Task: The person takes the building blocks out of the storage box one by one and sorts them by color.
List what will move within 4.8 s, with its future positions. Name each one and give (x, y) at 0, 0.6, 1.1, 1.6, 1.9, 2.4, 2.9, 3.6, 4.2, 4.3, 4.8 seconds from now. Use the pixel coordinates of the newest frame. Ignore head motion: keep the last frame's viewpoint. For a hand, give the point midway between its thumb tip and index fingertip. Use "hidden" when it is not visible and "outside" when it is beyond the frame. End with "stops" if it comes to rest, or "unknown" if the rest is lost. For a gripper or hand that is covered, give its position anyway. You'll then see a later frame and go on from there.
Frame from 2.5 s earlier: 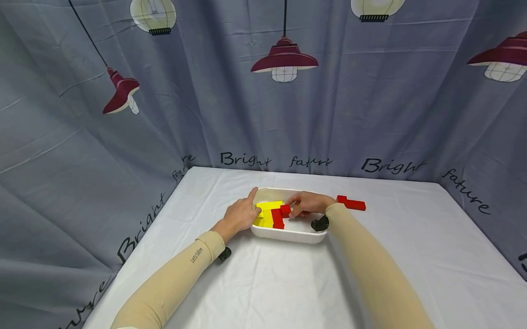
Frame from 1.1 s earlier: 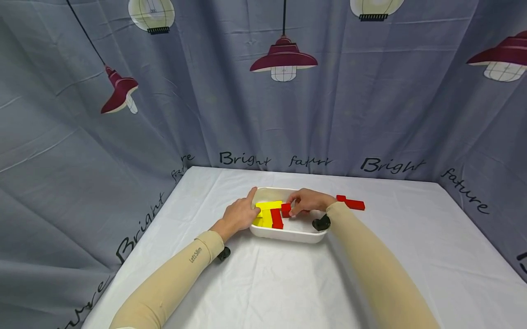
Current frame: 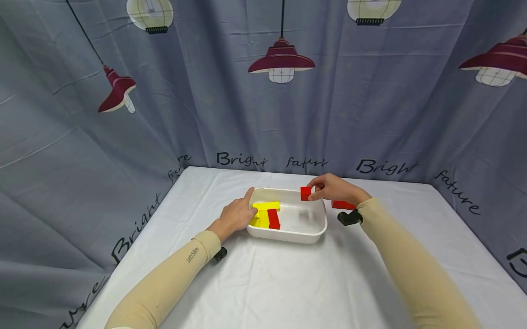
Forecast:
red cube block: (306, 194) (332, 193) (346, 194) (358, 196) (364, 199) (366, 205) stops
right hand: (314, 195) (340, 194) (354, 195) (366, 197) (373, 199) (376, 206) (375, 206) (370, 198) (354, 193) (351, 192) (336, 192)

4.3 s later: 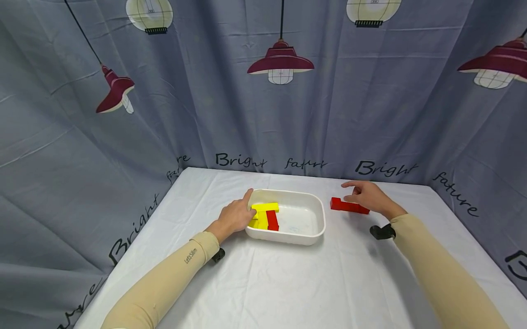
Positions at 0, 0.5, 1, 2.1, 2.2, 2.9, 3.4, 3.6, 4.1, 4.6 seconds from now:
right hand: (350, 193) (335, 193) (318, 198) (291, 210) (290, 212) (284, 220) stops

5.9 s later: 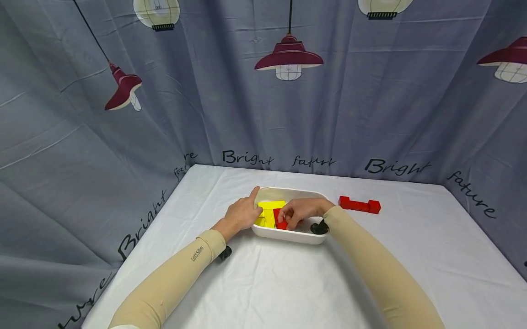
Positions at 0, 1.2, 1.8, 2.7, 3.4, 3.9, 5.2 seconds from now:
red cube block: (282, 226) (282, 225) (283, 225) (282, 224) (292, 209) (307, 202) (343, 204)
right hand: (291, 228) (292, 226) (295, 227) (293, 226) (302, 208) (319, 201) (356, 205)

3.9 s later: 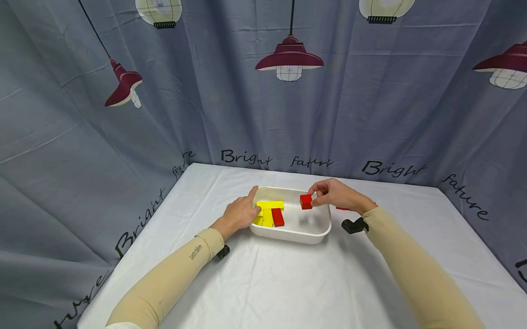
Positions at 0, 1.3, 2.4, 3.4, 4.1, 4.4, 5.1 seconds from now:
red cube block: (306, 202) (341, 204) (342, 212) stops
right hand: (317, 201) (353, 205) (355, 212) (357, 213) (346, 205) (339, 202) (318, 200)

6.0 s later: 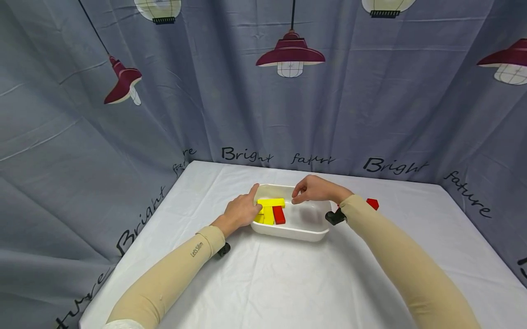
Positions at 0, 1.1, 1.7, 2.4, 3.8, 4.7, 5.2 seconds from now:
right hand: (299, 202) (292, 217) (295, 217) stops

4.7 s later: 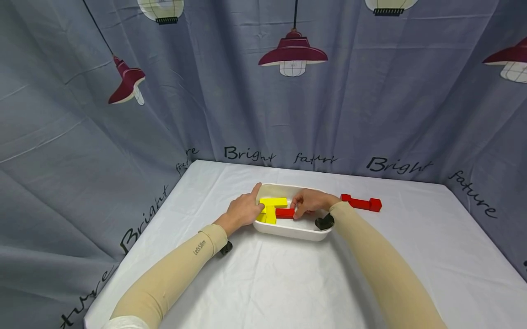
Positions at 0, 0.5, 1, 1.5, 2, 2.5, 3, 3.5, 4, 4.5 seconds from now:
long red rectangular block: (285, 214) (284, 213) (284, 209) (293, 202) (310, 199) (330, 199) (354, 207) (355, 216) stops
right hand: (299, 214) (299, 213) (299, 208) (307, 203) (326, 201) (345, 201) (366, 208) (370, 217) (369, 218) (374, 217)

